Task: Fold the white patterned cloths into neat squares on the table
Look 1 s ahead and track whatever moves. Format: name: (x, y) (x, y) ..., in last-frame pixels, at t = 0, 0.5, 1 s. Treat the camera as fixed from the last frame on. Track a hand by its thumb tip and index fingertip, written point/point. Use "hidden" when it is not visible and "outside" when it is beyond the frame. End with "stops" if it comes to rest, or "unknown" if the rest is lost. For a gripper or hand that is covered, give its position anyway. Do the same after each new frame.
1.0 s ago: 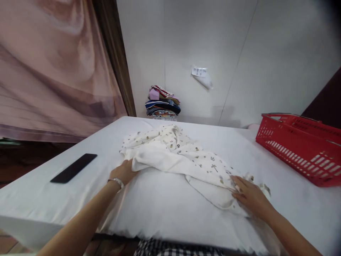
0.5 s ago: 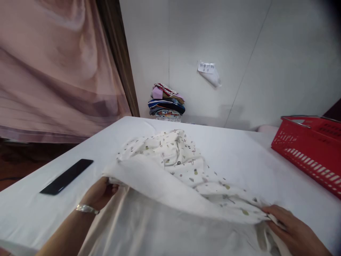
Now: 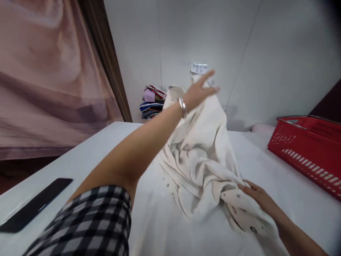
white patterned cloth: (205, 160) (202, 172) (203, 192)
right hand: (240, 183)/(235, 184) (248, 201)/(240, 195) outside/(310, 248)

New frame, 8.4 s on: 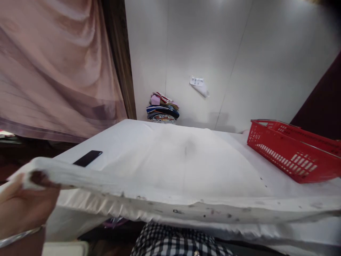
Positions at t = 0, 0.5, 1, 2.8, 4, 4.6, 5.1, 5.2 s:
white patterned cloth: hidden hidden (191, 132) (188, 172) (194, 152) (193, 160) (204, 164) (206, 166)

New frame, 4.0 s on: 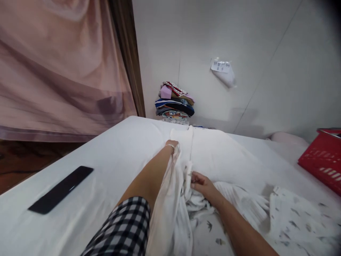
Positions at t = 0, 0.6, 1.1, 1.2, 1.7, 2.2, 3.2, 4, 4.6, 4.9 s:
white patterned cloth: (224, 181) (227, 207) (248, 218) (252, 221) (250, 244) (243, 237) outside outside (239, 249) (226, 252)
left hand: (180, 142)/(177, 142) (189, 186)/(191, 183) (209, 182)/(207, 175) (207, 181)/(204, 173) (203, 170)/(202, 168) (192, 170)/(195, 165) (226, 199)/(226, 194) (226, 210)/(226, 200) (172, 190)/(170, 181) (86, 188)/(81, 180)
right hand: (192, 186)/(189, 178) (200, 210)/(196, 206) (206, 228)/(201, 227) (214, 224)/(213, 229) (235, 218)/(223, 210) (235, 195)/(229, 192) (237, 206)/(230, 198) (232, 206)/(229, 192) (219, 205)/(210, 202) (233, 207)/(224, 205)

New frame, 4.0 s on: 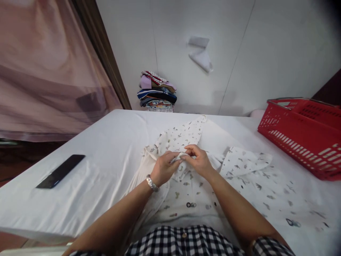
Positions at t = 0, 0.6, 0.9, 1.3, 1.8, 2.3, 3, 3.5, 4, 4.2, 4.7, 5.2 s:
white patterned cloth: (197, 183) (185, 178) (174, 179) (163, 179) (159, 178) (161, 179) (164, 174) (163, 174) (166, 187) (173, 183) (177, 180) (191, 183)
left hand: (180, 160)/(183, 156) (130, 145)/(130, 141) (69, 144)/(64, 140) (58, 161)/(51, 159) (56, 167)/(50, 164) (54, 167)/(48, 165) (64, 162)/(59, 164) (61, 162)/(56, 165) (76, 165)/(75, 162) (97, 164)/(99, 159) (122, 155)/(120, 159) (185, 166)/(187, 158)
right hand: (183, 157)/(184, 150) (183, 162)/(177, 162) (193, 162)/(188, 162) (187, 181)/(183, 177) (173, 151)/(175, 145) (185, 148)/(181, 148) (193, 185)/(187, 182) (181, 186)/(178, 183) (203, 163)/(200, 159) (207, 156)/(204, 154) (204, 156)/(203, 158) (188, 163)/(184, 163)

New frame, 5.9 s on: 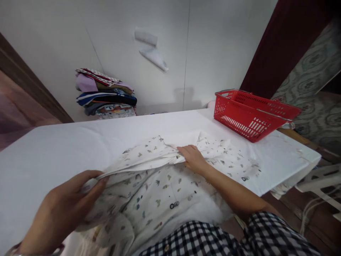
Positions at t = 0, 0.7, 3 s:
white patterned cloth: (163, 181) (148, 188) (154, 186)
right hand: (186, 160)/(177, 149) (158, 144)/(161, 142) (170, 144)/(166, 142)

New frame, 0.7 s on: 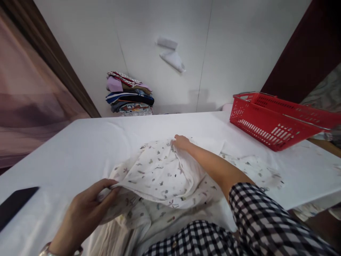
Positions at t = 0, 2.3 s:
right hand: (173, 142)/(175, 141) (185, 143)/(181, 140)

